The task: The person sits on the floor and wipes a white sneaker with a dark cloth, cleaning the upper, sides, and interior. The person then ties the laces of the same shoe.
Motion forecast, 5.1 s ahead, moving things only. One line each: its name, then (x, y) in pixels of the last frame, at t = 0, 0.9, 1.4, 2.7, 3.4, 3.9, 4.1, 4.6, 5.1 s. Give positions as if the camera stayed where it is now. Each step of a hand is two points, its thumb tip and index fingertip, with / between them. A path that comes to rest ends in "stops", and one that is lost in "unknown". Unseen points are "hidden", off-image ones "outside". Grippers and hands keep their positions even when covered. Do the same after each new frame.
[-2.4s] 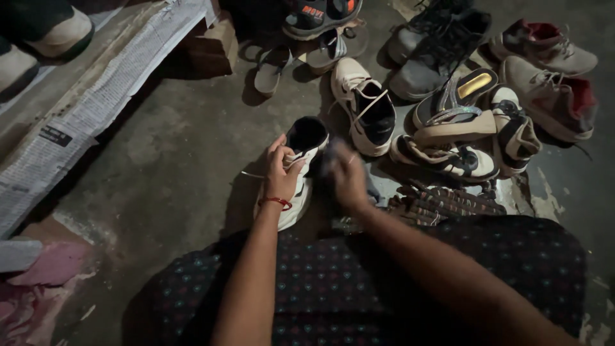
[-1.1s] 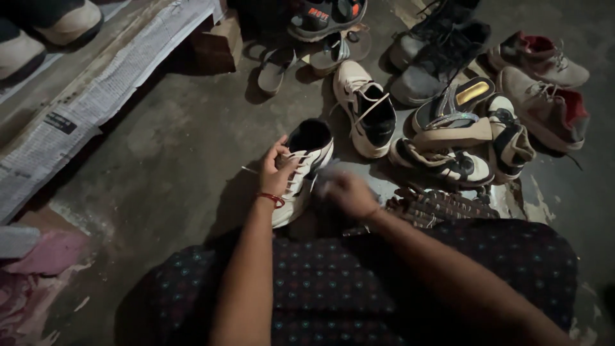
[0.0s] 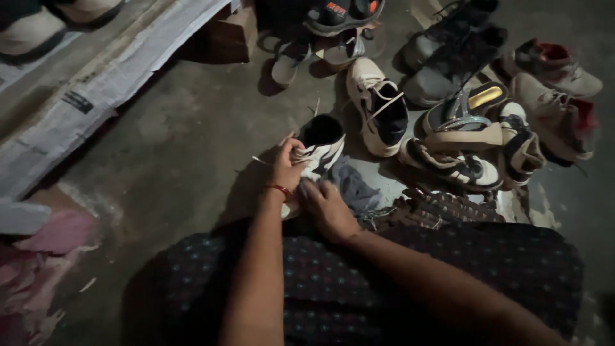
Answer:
white sneaker with black lining: (311, 161) (306, 166) (307, 168) (307, 174) (295, 177) (300, 168) (294, 159) (287, 160) (286, 167)
dark blue-grey cloth: (344, 186) (347, 183) (347, 170) (349, 199) (356, 169) (355, 187) (365, 164) (404, 137) (348, 187)
left hand: (308, 163)/(300, 149) (308, 160)/(300, 151) (310, 164)/(301, 153) (320, 180)/(320, 163) (320, 182)/(326, 168) (313, 186)/(325, 175) (306, 168)/(311, 141) (271, 153)/(277, 141) (281, 161)/(285, 150)
right hand: (307, 205)/(304, 185) (317, 176)/(326, 152) (333, 155)/(346, 136) (319, 205)/(325, 182) (364, 155)/(365, 143) (364, 166)/(363, 150) (377, 147)/(382, 125) (416, 120)/(421, 116) (340, 173)/(347, 166)

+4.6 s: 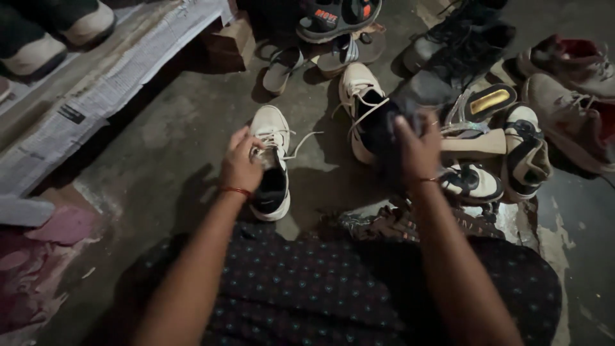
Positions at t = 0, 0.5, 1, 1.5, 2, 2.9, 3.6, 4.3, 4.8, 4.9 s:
white sneaker with black lining: (270, 163) (270, 171) (300, 170) (300, 169) (298, 170) (295, 168) (295, 169) stops
dark blue-grey cloth: (389, 139) (340, 192) (352, 187) (325, 155) (308, 145) (316, 162) (353, 124) outside (368, 178) (369, 187)
left hand: (255, 157)/(260, 144) (265, 165)/(269, 153) (294, 160)/(291, 144) (295, 169)/(305, 153) (291, 168)/(300, 152) (288, 176)/(282, 156) (283, 167)/(277, 149) (282, 168)/(278, 152) (286, 177)/(285, 155) (288, 175)/(285, 154)
right hand: (400, 122)/(408, 118) (329, 175)/(339, 168) (321, 186)/(330, 167) (319, 139)/(316, 123) (301, 125)/(295, 111) (339, 173)/(340, 165) (380, 117)/(359, 70) (431, 59)/(435, 46) (367, 183)/(358, 166) (342, 176)/(338, 158)

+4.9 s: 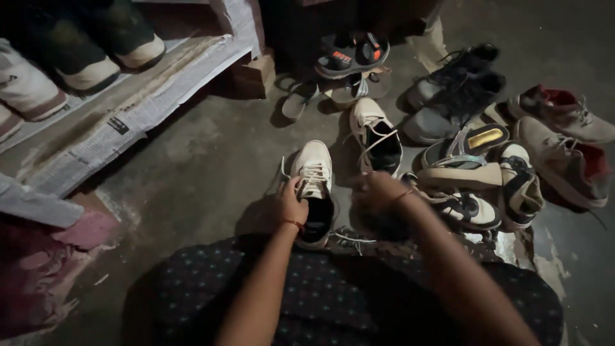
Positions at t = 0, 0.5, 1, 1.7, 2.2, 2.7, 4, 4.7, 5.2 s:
dark blue-grey cloth: (382, 211) (402, 212) stops
left hand: (302, 197)/(300, 178) (288, 172)/(291, 164) (321, 169)/(311, 151) (294, 147)/(301, 146) (290, 175)/(299, 206) (294, 174)/(299, 177) (295, 185)/(293, 180) (301, 182)/(299, 182) (287, 190)/(289, 192)
right hand: (355, 201)/(351, 184) (339, 182)/(335, 189) (321, 152)/(305, 148) (313, 180)/(315, 177) (322, 178)/(328, 174) (323, 179)/(329, 178) (366, 173)/(377, 160) (334, 182)/(328, 179) (337, 187)/(335, 188)

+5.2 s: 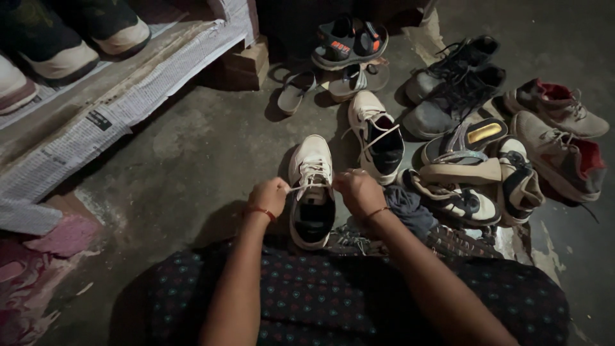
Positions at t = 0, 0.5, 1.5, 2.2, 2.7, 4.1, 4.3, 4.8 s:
left hand: (284, 186)/(286, 189) (298, 169)/(304, 172) (313, 175)/(313, 162) (313, 186)/(307, 181) (315, 186)/(309, 173) (293, 173)/(295, 174) (302, 184)/(299, 170) (301, 187)/(294, 179)
right hand: (338, 184)/(336, 184) (324, 170)/(319, 174) (319, 174)/(315, 179) (322, 179)/(317, 183) (318, 182)/(322, 177) (331, 202)/(343, 203) (326, 203)/(342, 184) (335, 187)/(342, 177)

